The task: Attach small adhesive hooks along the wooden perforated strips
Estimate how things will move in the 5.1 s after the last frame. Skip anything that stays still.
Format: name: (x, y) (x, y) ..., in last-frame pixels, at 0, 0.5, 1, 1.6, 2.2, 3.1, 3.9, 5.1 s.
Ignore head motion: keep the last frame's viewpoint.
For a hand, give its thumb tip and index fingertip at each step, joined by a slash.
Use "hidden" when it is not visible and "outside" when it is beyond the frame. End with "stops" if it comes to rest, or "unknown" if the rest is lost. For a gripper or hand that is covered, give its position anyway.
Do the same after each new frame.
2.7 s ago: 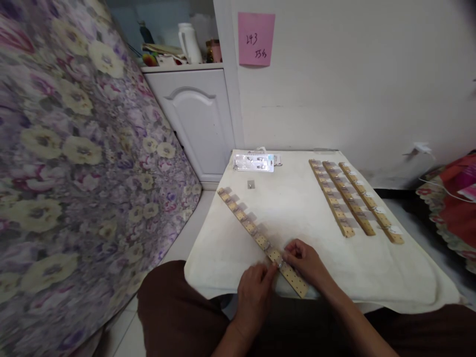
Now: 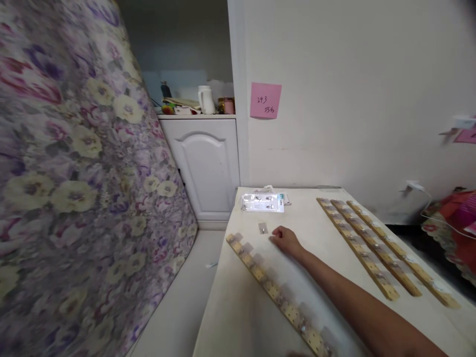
small clear adhesive hook: (263, 228) (275, 235) (357, 304) (357, 310) (356, 315) (376, 343) outside outside
right hand: (273, 238)/(275, 238) (279, 237)/(284, 240) (375, 319)/(386, 328) (381, 332)/(381, 321) (379, 320)/(360, 304) (404, 350)/(382, 337) outside outside

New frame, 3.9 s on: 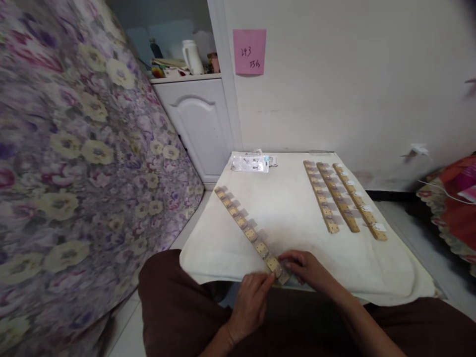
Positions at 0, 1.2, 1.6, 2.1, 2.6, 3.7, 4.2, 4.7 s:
small clear adhesive hook: (283, 275) (282, 274) (282, 275) (282, 275) (282, 275) (282, 277) (282, 278) (276, 284)
left hand: (261, 295)/(276, 275) (263, 293)/(276, 274) (263, 294)/(276, 275) (263, 294)/(276, 275) (264, 293)/(277, 275) (266, 291)/(277, 276) (259, 294)/(271, 278) (250, 298)/(262, 281)
right hand: (285, 265)/(279, 262) (287, 265)/(280, 263) (287, 265)/(280, 263) (287, 266)/(280, 264) (286, 266)/(281, 264) (292, 286)/(281, 272) (293, 289)/(292, 282) (284, 289)/(285, 284)

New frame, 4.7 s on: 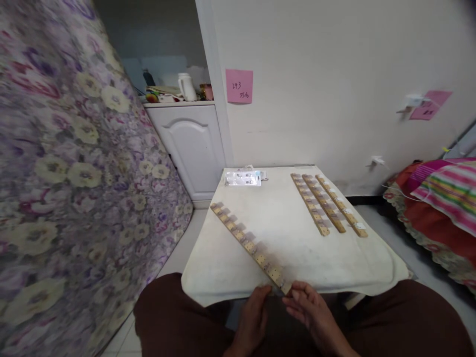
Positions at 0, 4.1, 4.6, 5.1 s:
perforated wooden strip: (248, 246) (295, 198) stops
small clear adhesive hook: (286, 287) (308, 230) stops

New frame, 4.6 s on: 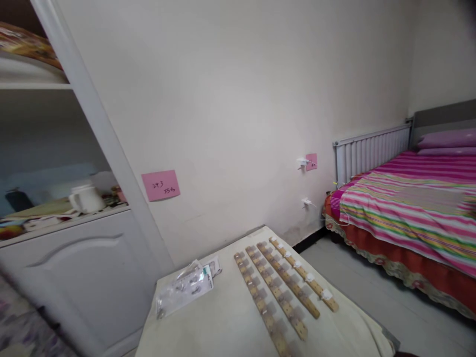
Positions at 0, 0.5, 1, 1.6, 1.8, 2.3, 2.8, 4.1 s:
perforated wooden strip: (259, 300) (259, 300) (259, 300) (259, 300) (259, 300) (259, 300) (259, 300) (267, 311)

